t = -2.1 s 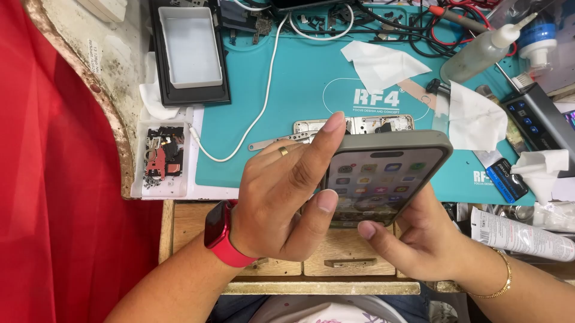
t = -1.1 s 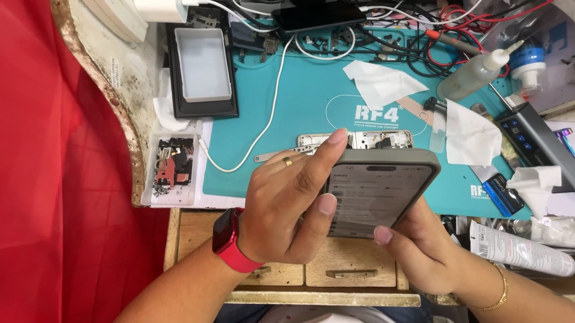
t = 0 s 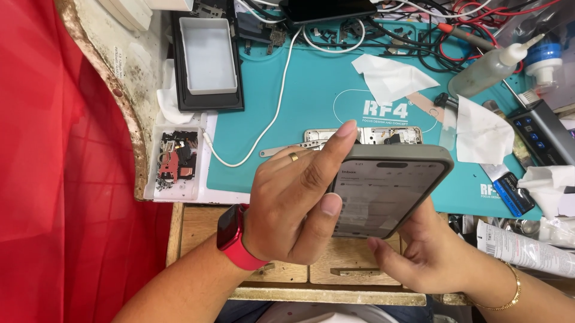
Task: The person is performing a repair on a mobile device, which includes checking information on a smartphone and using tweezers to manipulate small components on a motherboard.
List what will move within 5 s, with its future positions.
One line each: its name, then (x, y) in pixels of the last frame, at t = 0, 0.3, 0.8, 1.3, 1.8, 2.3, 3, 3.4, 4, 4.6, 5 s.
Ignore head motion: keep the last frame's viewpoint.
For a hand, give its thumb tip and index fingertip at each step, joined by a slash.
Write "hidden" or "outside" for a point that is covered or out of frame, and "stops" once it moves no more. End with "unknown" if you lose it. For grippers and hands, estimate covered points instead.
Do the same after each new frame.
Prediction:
smartphone in grey case: (385, 190) (381, 192) (386, 197) (386, 194) (381, 192) (381, 196) (379, 195) (379, 196) (369, 208) (384, 258) (385, 265)
left hand: (333, 200)/(348, 134) (331, 193)/(349, 133) (328, 211)/(353, 143) (338, 200)/(349, 136) (326, 203)/(347, 135) (325, 204)/(347, 135) (326, 203)/(345, 135) (323, 205)/(340, 136) (406, 244)/(331, 139) (354, 290)/(393, 218) (358, 297)/(397, 235)
right hand: (374, 244)/(373, 185) (373, 244)/(381, 172) (366, 250)/(363, 192) (368, 247)/(368, 188) (367, 247)/(372, 183) (365, 251)/(369, 191) (365, 249)/(369, 189) (365, 249)/(367, 187) (362, 271)/(352, 200) outside outside

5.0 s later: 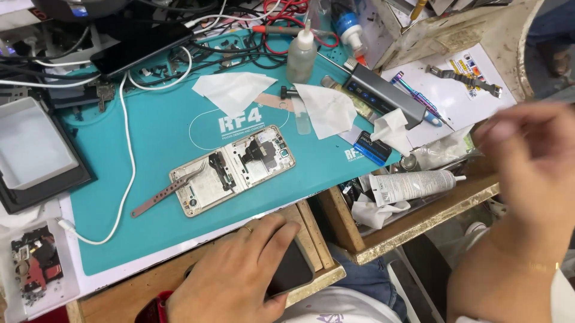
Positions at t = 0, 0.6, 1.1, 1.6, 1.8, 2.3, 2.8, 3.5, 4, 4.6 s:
smartphone in grey case: (279, 267) (417, 251) (407, 191) (410, 179) stops
curved metal tweezers: (167, 191) (167, 191) (174, 174) (220, 179) (263, 141) (255, 163) (248, 170) stops
left hand: (284, 300)/(294, 228) (336, 303)/(314, 218) (162, 189)/(164, 188) (205, 208)/(218, 179) (245, 178)/(252, 165) (213, 195)/(215, 195) (210, 198)/(221, 193) stops
right hand: (495, 123)/(506, 117) (432, 295)/(405, 212) (420, 214)/(404, 170) (347, 251)/(325, 207) (257, 168)/(246, 127) (263, 162)/(238, 164) (261, 163)/(244, 166) stops

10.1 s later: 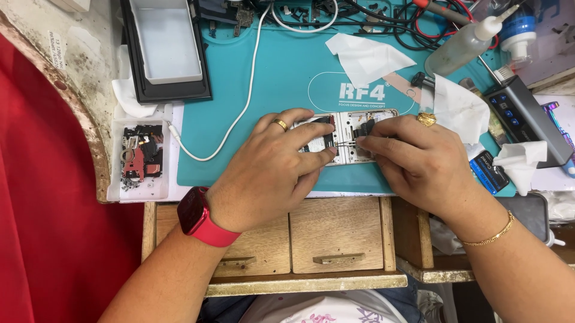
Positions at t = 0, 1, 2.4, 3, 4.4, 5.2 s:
curved metal tweezers: (354, 143) (353, 145) (355, 143) (357, 140) (363, 131) (364, 131)
left hand: (320, 163)/(332, 158) (322, 162)/(330, 160) (322, 162)/(330, 160) (321, 162)/(331, 159) (321, 161)/(334, 154) (315, 161)/(334, 128)
right hand: (382, 143)/(362, 141) (379, 143)/(361, 144) (380, 144)/(362, 141) (382, 142)/(366, 136) (388, 134)/(372, 132) (384, 133)/(372, 130)

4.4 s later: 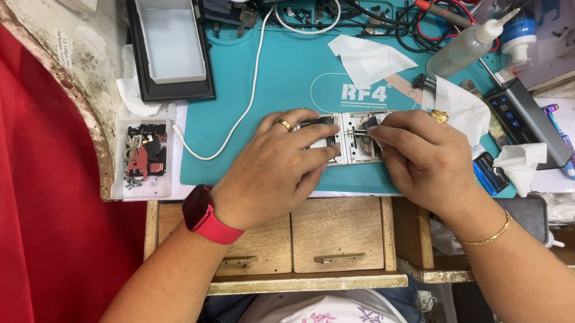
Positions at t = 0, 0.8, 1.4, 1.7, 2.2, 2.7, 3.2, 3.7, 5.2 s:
curved metal tweezers: (365, 132) (366, 131) (358, 144) (358, 143) (357, 145) (363, 141) (360, 144) stops
left hand: (323, 160)/(336, 154) (317, 160)/(336, 128) (318, 161)/(338, 135) (324, 162)/(331, 157) (322, 159)/(325, 162) (317, 161)/(336, 156) stops
right hand: (389, 134)/(373, 132) (386, 134)/(374, 131) (380, 144)/(366, 143) (379, 145)/(368, 144) (375, 146)/(366, 147) (384, 142)/(373, 143) (381, 143)/(369, 144) stops

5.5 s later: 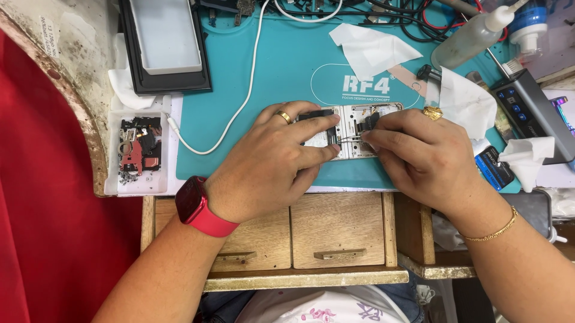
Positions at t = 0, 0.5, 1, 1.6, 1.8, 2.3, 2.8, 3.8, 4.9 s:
curved metal tweezers: (358, 137) (359, 138) (360, 139) (381, 122) (395, 111) (395, 114) (408, 119) (390, 115) (393, 108)
left hand: (321, 159)/(336, 156) (320, 159)/(336, 156) (320, 159)/(336, 156) (324, 155)/(337, 151) (339, 177)/(356, 137) (351, 183)/(362, 138) stops
right hand: (378, 139)/(368, 136) (378, 139)/(368, 138) (378, 140)/(369, 140) (400, 125)/(389, 121) (412, 114)/(404, 117) (407, 119)/(399, 118) (418, 119)/(412, 119) (402, 116)/(396, 115) (412, 109)/(406, 112)

